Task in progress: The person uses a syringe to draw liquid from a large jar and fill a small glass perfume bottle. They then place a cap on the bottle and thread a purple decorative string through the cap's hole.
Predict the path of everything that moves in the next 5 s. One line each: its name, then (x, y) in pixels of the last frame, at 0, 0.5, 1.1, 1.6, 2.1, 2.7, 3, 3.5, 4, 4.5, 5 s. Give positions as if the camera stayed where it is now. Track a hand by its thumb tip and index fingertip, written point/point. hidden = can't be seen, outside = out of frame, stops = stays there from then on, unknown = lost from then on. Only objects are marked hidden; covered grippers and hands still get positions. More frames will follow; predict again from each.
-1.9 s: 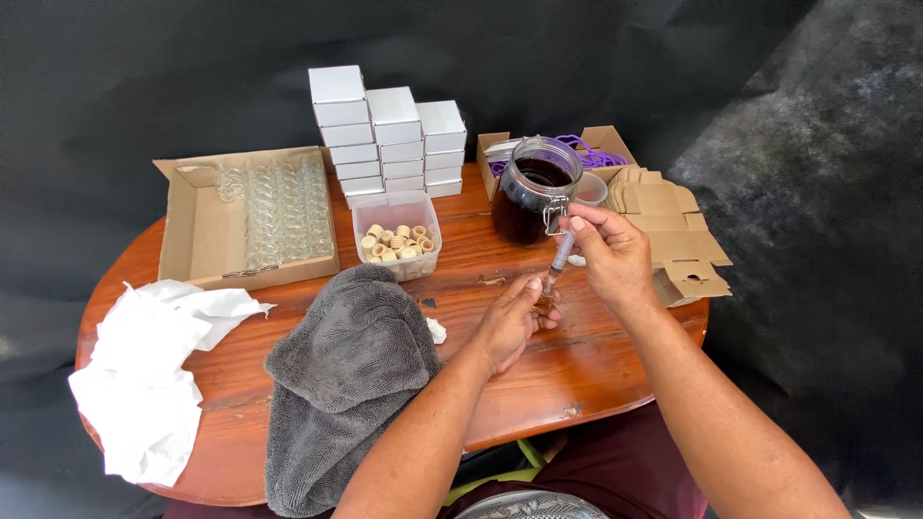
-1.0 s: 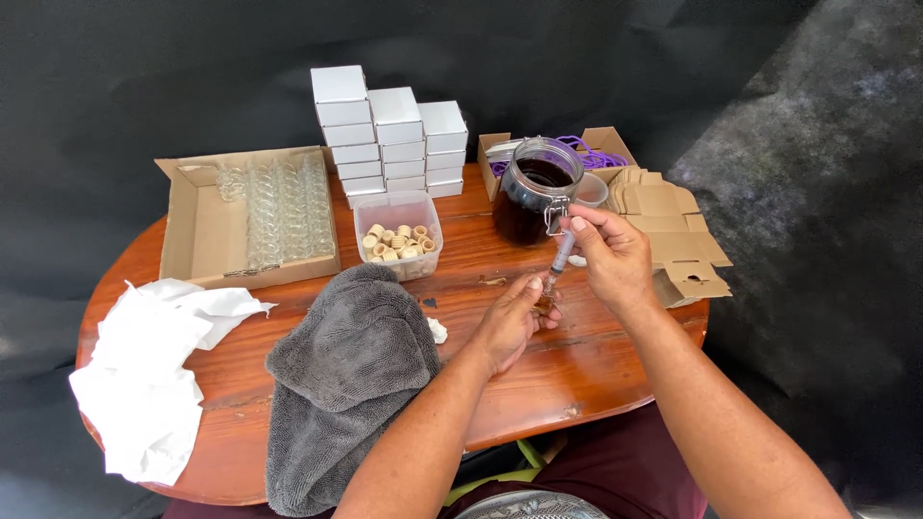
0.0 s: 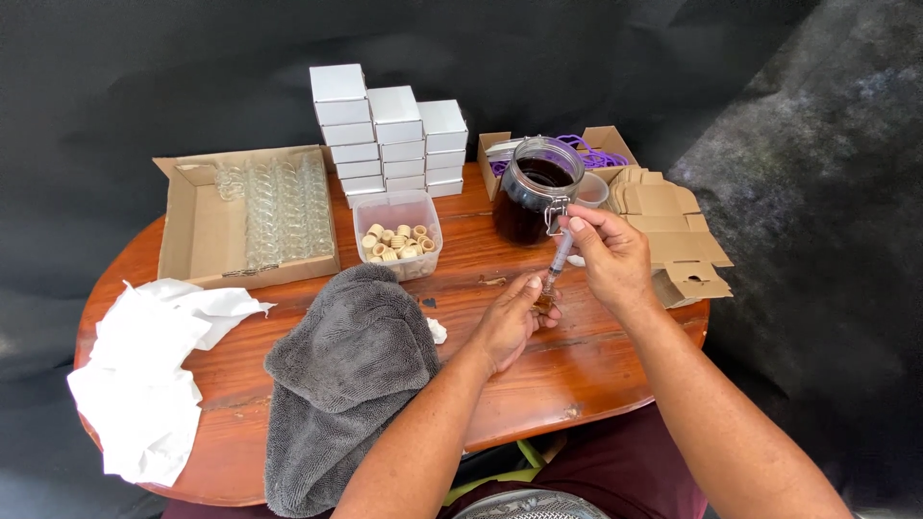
plastic syringe: (562, 251) (562, 252) (561, 254) (559, 257) (569, 282) (591, 309) (584, 322) (585, 324) stops
gray fluffy towel: (348, 381) (348, 381) (348, 381) (348, 381) (348, 381) (348, 381) (348, 381) (354, 366) (355, 353) stops
small white tissue wad: (437, 330) (437, 330) (437, 330) (437, 330) (437, 330) (437, 330) (437, 330) (437, 330) (427, 340) (458, 313) (458, 313)
left hand: (535, 281)/(550, 274) (536, 280)/(551, 273) (535, 280)/(549, 273) (534, 280)/(550, 274) (563, 316)/(559, 298) (544, 314)/(548, 296) (541, 306)/(544, 287) (452, 370)/(453, 317) (444, 351)/(398, 368) (348, 392)/(371, 360) (376, 405)/(382, 353)
right hand: (573, 221)/(570, 203) (573, 220)/(569, 204) (572, 221)/(568, 204) (565, 232)/(566, 209) (571, 276)/(573, 249) (605, 298)/(614, 275) (594, 313)/(598, 290) (594, 315)/(597, 293) stops

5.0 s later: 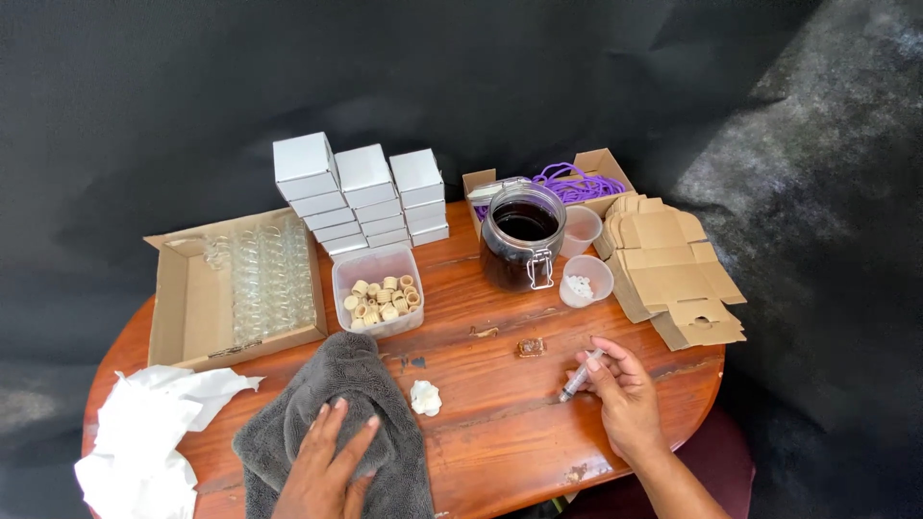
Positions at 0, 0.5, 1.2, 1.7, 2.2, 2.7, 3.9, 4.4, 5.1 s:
plastic syringe: (580, 375) (583, 372) (543, 202) (534, 202) (531, 210) stops
gray fluffy towel: (333, 432) (311, 428) stops
left hand: (370, 472)/(371, 420) (344, 472)/(377, 428) (530, 214)/(514, 185) (540, 207)/(534, 197) stops
right hand: (591, 366)/(591, 340) (594, 365)/(594, 332) (543, 186)/(539, 161) (537, 182)/(527, 166) (529, 189)/(525, 179) (529, 185)/(523, 179) (530, 185)/(528, 190) stops

